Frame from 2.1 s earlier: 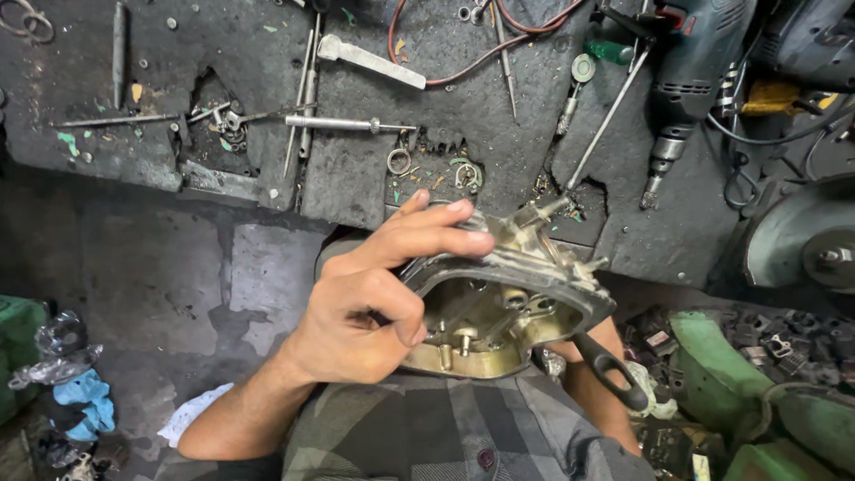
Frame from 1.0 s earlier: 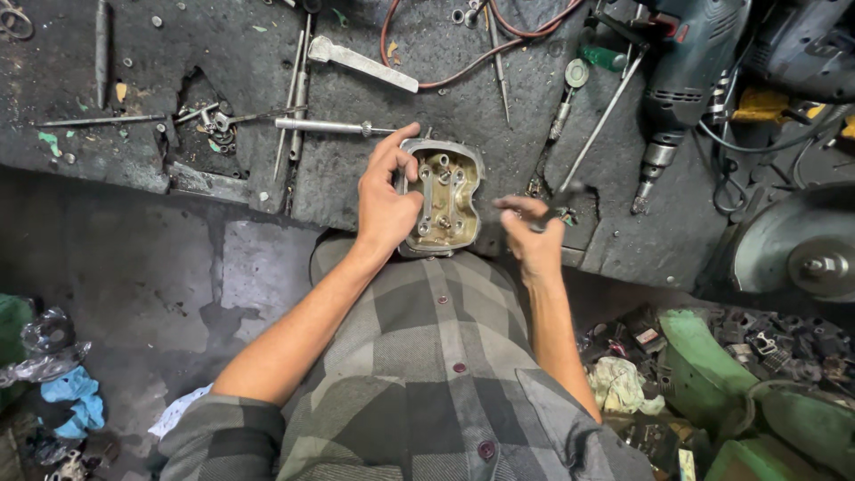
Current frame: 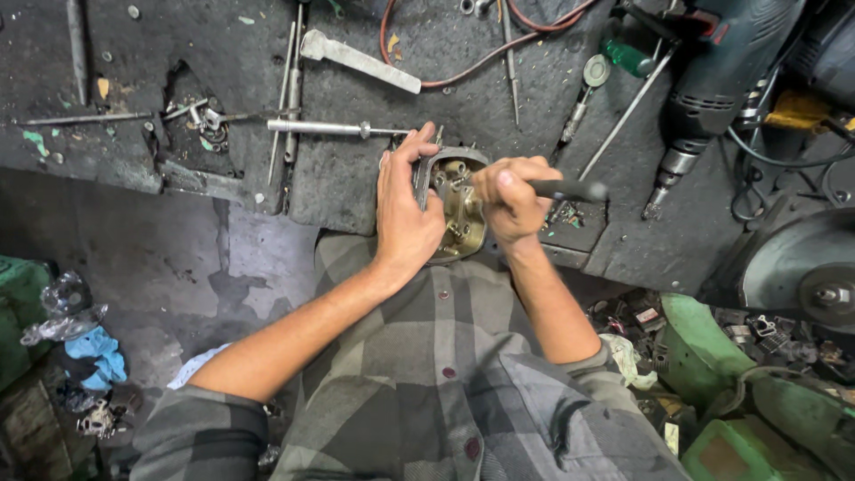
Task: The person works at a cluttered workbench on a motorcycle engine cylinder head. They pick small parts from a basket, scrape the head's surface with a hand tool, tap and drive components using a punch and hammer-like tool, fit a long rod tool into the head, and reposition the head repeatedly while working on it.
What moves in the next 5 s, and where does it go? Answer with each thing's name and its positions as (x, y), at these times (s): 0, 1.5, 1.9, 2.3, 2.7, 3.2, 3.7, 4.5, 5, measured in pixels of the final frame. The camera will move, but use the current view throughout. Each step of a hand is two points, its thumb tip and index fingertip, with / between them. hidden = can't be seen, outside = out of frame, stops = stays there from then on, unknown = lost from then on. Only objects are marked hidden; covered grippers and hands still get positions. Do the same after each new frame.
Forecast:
motorcycle cylinder head: (453, 204) (452, 202) (452, 201) (445, 198) (427, 197) (430, 187) (436, 197) (432, 188) (432, 188)
black-handled scraper tool: (541, 188) (544, 194) (537, 196) (577, 189) (562, 150) (564, 148) (470, 157) (496, 291) (487, 285)
left hand: (427, 194)/(429, 141) (430, 189)/(434, 149) (428, 188)/(434, 148) (408, 188)/(412, 155) (395, 191)/(375, 167) (396, 186)/(372, 163) (395, 139)/(399, 102) (482, 314)/(507, 291) (494, 328)/(513, 310)
right hand: (505, 177)/(514, 204) (504, 181)/(513, 204) (505, 186)/(516, 205) (565, 171)/(557, 189) (538, 172)/(545, 141) (544, 166)/(562, 127) (483, 187)/(503, 127) (559, 135)/(573, 135) (502, 87)/(523, 86)

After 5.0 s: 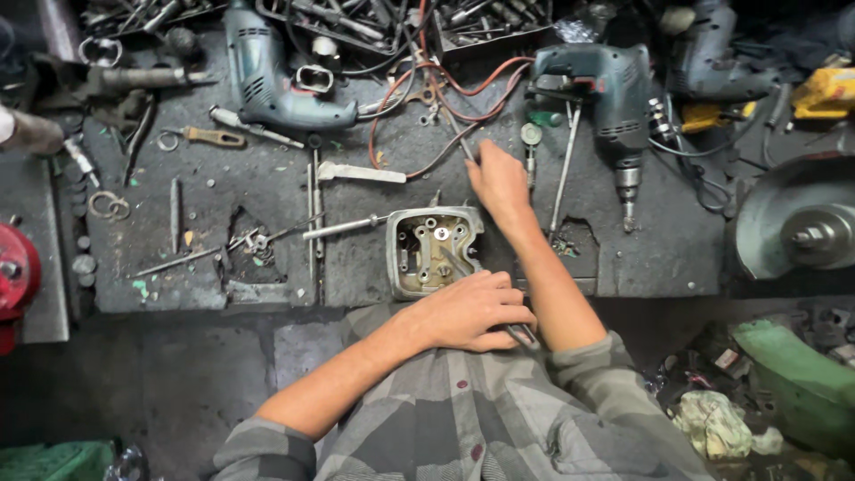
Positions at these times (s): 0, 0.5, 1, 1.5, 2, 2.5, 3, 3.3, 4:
black-handled scraper tool: (497, 307) (494, 286) (498, 283) (502, 276) (505, 266) (506, 256) (505, 251) (507, 248) (505, 243)
long round steel file: (462, 142) (516, 207) (644, 293) (564, 334) (586, 326) (590, 313) (594, 308) (609, 310) (611, 281)
left hand: (515, 345)/(526, 324) (517, 331)/(524, 315) (521, 318)/(530, 304) (526, 305)/(532, 291) (531, 293)/(537, 276) (530, 277)/(539, 261) (533, 274)/(543, 253) (531, 268)/(543, 248) (530, 263)/(534, 241)
right hand: (467, 165)/(483, 160) (543, 264)/(542, 270) (616, 314)/(612, 302) (549, 344)/(552, 336) (573, 339)/(571, 329) (580, 330)/(576, 323) (584, 328)/(581, 319) (602, 327)/(597, 316) (592, 294)/(581, 290)

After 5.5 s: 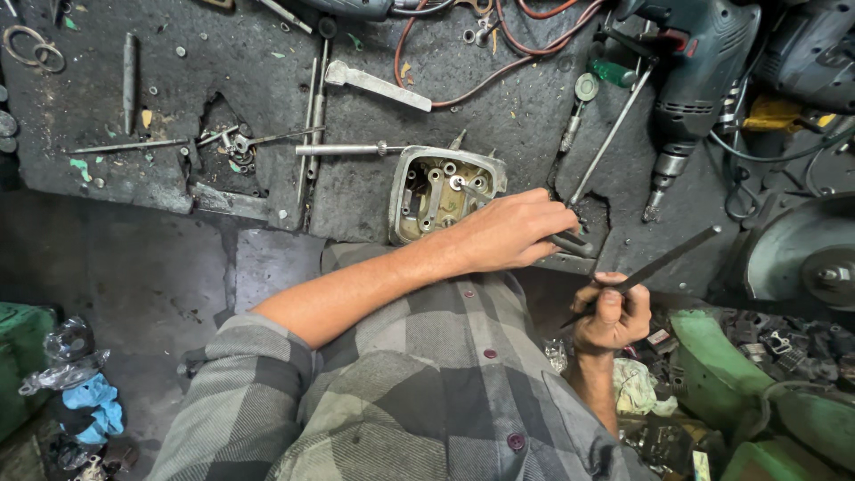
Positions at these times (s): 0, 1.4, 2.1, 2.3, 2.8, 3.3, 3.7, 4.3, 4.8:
black-handled scraper tool: (530, 222) (429, 263) (396, 204) (401, 201) (430, 191) (436, 196) (436, 190) (424, 166) (443, 167)
long round steel file: (644, 274) (615, 272) (602, 249) (584, 233) (458, 226) (457, 181) (418, 226) (488, 157) (448, 192)
left hand: (552, 250)/(569, 233) (461, 287)/(429, 276) (421, 222)/(392, 214) (431, 219)/(400, 209) (462, 217)/(436, 206) (465, 217)/(443, 208) (470, 216)/(444, 203) (457, 187)/(422, 176) (472, 194)/(448, 188)
right hand: (613, 291)/(606, 277) (589, 286)/(583, 277) (579, 273)/(570, 264) (563, 263)/(554, 253) (509, 273)/(509, 240) (493, 254)/(491, 223) (480, 261)/(477, 228) (523, 223)/(529, 196) (504, 243)/(508, 215)

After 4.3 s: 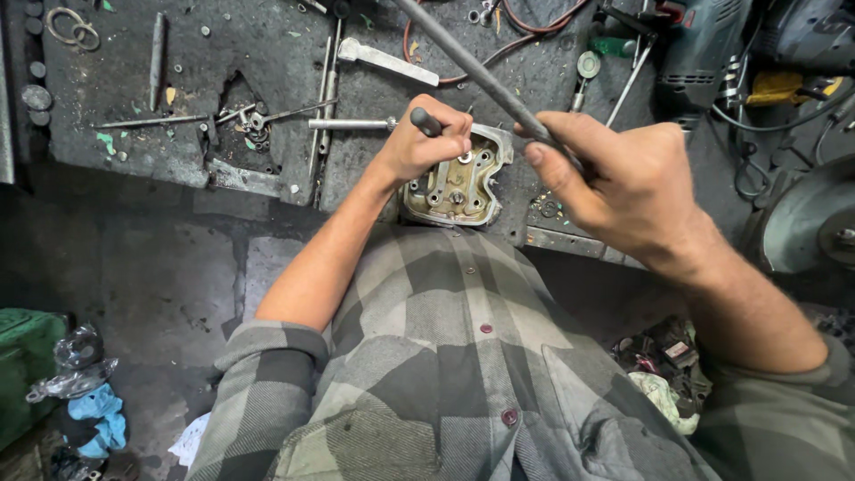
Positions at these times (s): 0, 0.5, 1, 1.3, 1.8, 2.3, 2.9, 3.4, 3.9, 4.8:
black-handled scraper tool: (432, 128) (450, 130) (467, 128) (475, 130) (455, 109) (449, 103) (464, 108) (473, 109) (440, 98) (471, 105)
long round steel file: (494, 88) (456, 127) (537, 88) (543, 85) (564, 73) (521, 79) (674, 57) (495, 101) (585, 78) hidden
left hand: (464, 148)/(430, 140) (479, 156)/(455, 153) (495, 153)/(472, 148) (502, 151)/(471, 147) (487, 133)/(451, 131) (479, 128)/(440, 122) (494, 135)/(456, 130) (494, 135)/(467, 132) (474, 120)/(434, 115) (499, 134)/(462, 127)
right hand: (529, 155)/(535, 127) (512, 177)/(515, 149) (537, 165)/(539, 134) (536, 155)/(540, 127) (575, 124)/(575, 106) (546, 136)/(550, 121) (599, 102)/(591, 78) (528, 130)/(532, 110) (579, 107)/(576, 101) (562, 124)/(558, 93)

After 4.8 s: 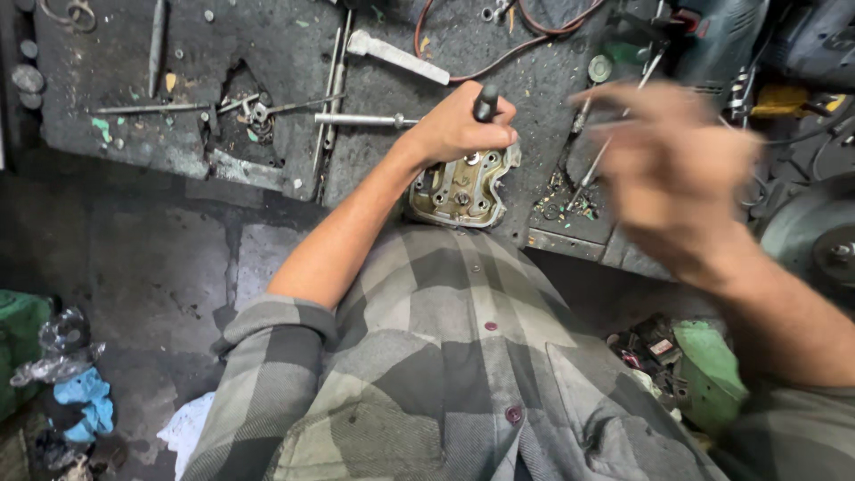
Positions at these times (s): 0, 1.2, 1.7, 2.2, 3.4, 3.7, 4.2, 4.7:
motorcycle cylinder head: (462, 178) (462, 178) (462, 178) (462, 178) (460, 174) (473, 175) (519, 268) (533, 282)
black-handled scraper tool: (484, 108) (461, 109) (473, 115) (455, 109) outside stops
long round steel file: hidden (525, 94) (497, 115) (617, 77) (585, 108) stops
left hand: (511, 138)/(473, 129) (491, 134)/(451, 129) (499, 142)/(468, 139) (466, 133)/(445, 136) (416, 134)/(422, 106) (446, 150)/(447, 105) (482, 237)/(476, 217) (500, 278)/(482, 268)
right hand: (582, 139)/(579, 106) (548, 153)/(554, 135) (543, 148)/(548, 126) (602, 114)/(598, 98) (502, 170)/(518, 129) (517, 177)/(539, 124) (588, 256)/(606, 195) (603, 268)/(620, 206)

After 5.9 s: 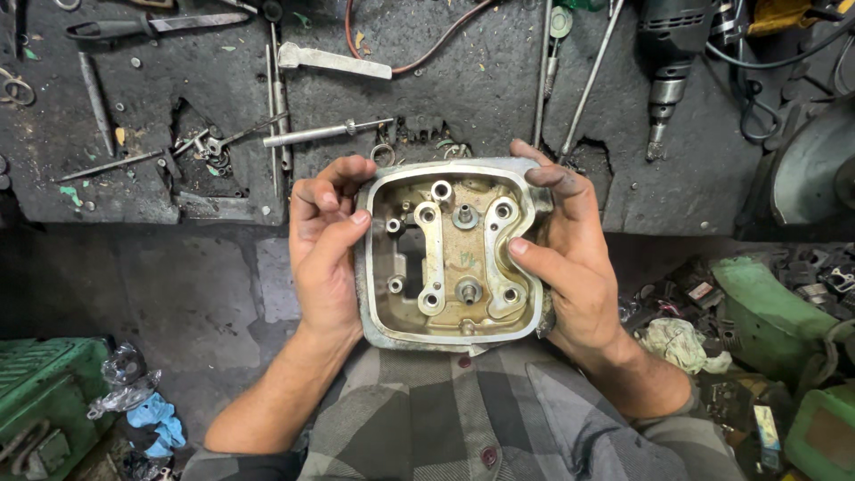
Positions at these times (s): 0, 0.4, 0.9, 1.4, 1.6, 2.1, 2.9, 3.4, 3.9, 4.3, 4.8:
motorcycle cylinder head: (453, 255) (448, 257) (447, 261) (449, 270) (448, 277) (434, 276) (443, 182) (435, 185) (434, 177) (432, 179) (427, 203)
small engine valve: hidden hidden hidden hidden hidden hidden hidden hidden outside (498, 117) (449, 194)
left hand: (361, 217)/(330, 207) (360, 220)/(333, 208) (358, 224)/(334, 207) (352, 248)/(323, 194) (340, 263)/(320, 200) (306, 204)/(395, 188) (386, 150)/(385, 105) (384, 182)/(387, 166) (419, 235)/(423, 233) (442, 260)/(430, 253) (430, 258)/(418, 240)
right hand: (515, 250)/(532, 175) (508, 278)/(521, 179) (512, 294)/(516, 191) (521, 317)/(539, 245) (532, 339)/(553, 279) (505, 369)/(519, 319) (487, 190)/(490, 114) (476, 99)/(466, 82) outside (493, 134)/(510, 83) (454, 190)/(463, 172)

